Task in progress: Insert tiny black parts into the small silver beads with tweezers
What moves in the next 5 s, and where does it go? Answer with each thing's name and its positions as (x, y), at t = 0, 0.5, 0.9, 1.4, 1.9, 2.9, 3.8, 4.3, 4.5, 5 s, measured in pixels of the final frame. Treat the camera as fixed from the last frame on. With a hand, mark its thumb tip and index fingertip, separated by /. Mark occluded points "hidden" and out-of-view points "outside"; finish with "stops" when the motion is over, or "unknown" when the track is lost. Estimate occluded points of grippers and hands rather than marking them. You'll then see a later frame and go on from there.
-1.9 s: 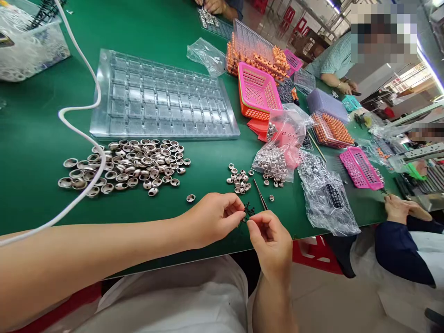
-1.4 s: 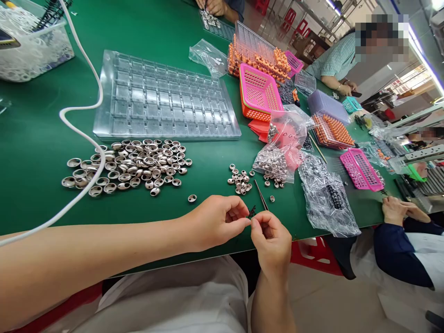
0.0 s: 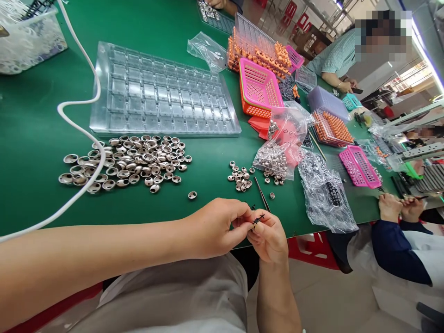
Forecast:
black plastic sprue strip: (257, 220) (252, 208) (250, 204) (249, 203) (251, 206) (252, 200) (249, 196) (252, 199) (253, 200) (258, 203)
left hand: (249, 225)/(248, 232) (249, 215)/(244, 220) (248, 211)/(243, 217) (249, 211)/(244, 216) (248, 213)/(245, 217) (245, 212)/(243, 217) (248, 209)/(243, 212) (247, 210)/(244, 214) (249, 212)/(246, 214) (249, 216)/(246, 222)
right hand: (256, 223)/(254, 225) (267, 219)/(267, 226) (260, 217)/(255, 220) (265, 217)/(259, 214) (250, 220)/(249, 223) (263, 230)/(262, 233) (260, 219)/(256, 218) (248, 221)/(246, 225) (249, 220)/(247, 225) (251, 220)/(251, 226)

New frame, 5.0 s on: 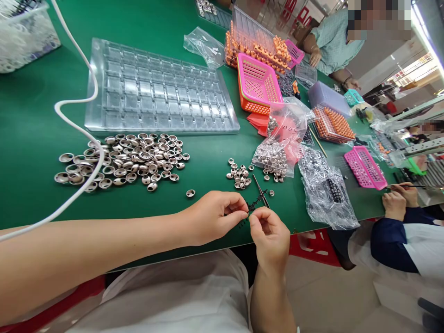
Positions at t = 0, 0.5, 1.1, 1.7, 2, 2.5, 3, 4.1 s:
black plastic sprue strip: (257, 201) (254, 202) (253, 191) (253, 192) (254, 196) (257, 199) (261, 204) (253, 191)
left hand: (247, 214)/(245, 220) (243, 211)/(242, 216) (246, 205)/(242, 211) (246, 207)/(242, 213) (246, 209)/(244, 214) (249, 217)/(247, 217) (246, 216)/(244, 222) (245, 206)/(243, 210)

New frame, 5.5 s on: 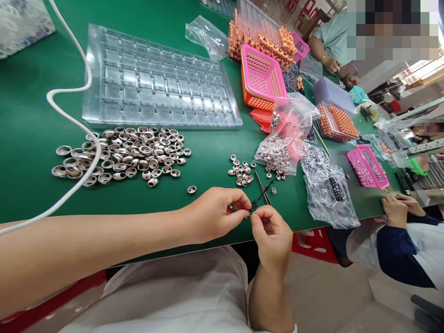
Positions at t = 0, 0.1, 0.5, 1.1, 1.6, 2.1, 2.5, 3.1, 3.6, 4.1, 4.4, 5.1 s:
black plastic sprue strip: (260, 197) (260, 197) (263, 205) (255, 186) (255, 188) (255, 188) (260, 194) (265, 201) (259, 191) (255, 187) (255, 184) (259, 194)
left hand: (249, 214)/(248, 215) (249, 214)/(248, 216) (249, 215)/(249, 218) (248, 204)/(245, 206) (246, 206)/(244, 207) (247, 208)/(245, 209) (249, 214)/(248, 214) (245, 216)/(245, 221) (242, 200)/(243, 205) (245, 201)/(242, 205) (246, 201)/(243, 205) (249, 209)/(247, 211)
right hand: (253, 216)/(252, 222) (252, 217)/(252, 223) (256, 222)/(256, 226) (265, 216)/(265, 222) (261, 214)/(256, 212) (249, 219)/(249, 220) (253, 215)/(252, 221) (252, 218)/(250, 220) (266, 220)/(265, 225) (254, 215)/(248, 212) (256, 216)/(252, 214) (252, 214)/(251, 217)

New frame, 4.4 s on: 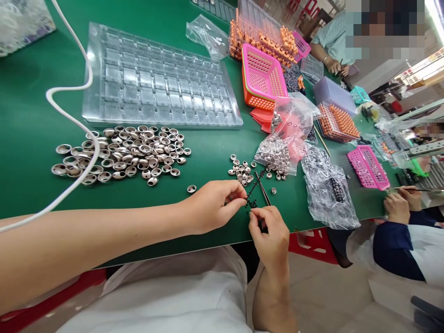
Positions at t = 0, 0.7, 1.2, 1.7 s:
black plastic sprue strip: (255, 184) (258, 194) (260, 196) (263, 197)
left hand: (245, 200)/(242, 205) (248, 209)/(247, 211) (247, 210)/(245, 215) (243, 204)/(243, 210)
right hand: (255, 215)/(252, 214) (252, 214)/(251, 217) (252, 215)/(251, 221) (255, 221)/(254, 227)

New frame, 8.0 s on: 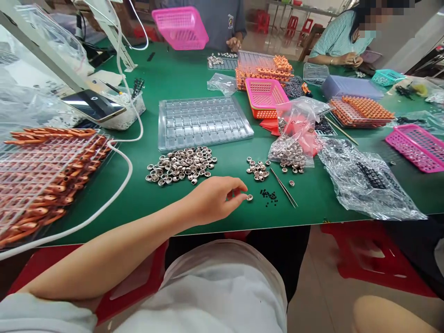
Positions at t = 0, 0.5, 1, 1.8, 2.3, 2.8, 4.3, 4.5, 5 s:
metal tweezers: (284, 188) (284, 188) (284, 188) (281, 186) (310, 191) (298, 195) (310, 197) stops
small silver bead: (250, 197) (249, 196) (249, 196) (250, 199) (249, 198) (250, 193) (261, 202) (255, 193) (257, 187)
left hand: (244, 196)/(245, 195) (240, 193)/(235, 198) (235, 200)/(226, 212) (246, 203)/(246, 200) (247, 203)/(247, 201) (246, 195)/(249, 198) (259, 204)/(261, 207) (254, 196)/(257, 197) (255, 189)/(259, 191)

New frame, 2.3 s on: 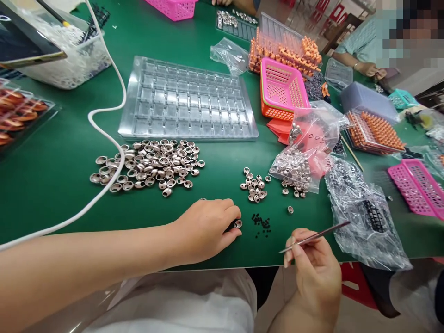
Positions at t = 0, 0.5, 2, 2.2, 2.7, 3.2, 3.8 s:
metal tweezers: (315, 237) (301, 241) (312, 242) (309, 239) (311, 240) (313, 239) (309, 239)
small silver bead: (238, 224) (240, 220) (252, 239) (248, 225) (251, 216) stops
left hand: (234, 228)/(234, 225) (235, 221)/(238, 224) (250, 240)/(251, 242) (245, 227)/(249, 228) (248, 217)/(253, 219) stops
right hand: (292, 242)/(295, 240) (281, 233)/(283, 230) (292, 231)/(294, 230) (290, 229)/(292, 229) (288, 230)/(291, 230) (290, 229)/(294, 228) (287, 229)/(290, 229)

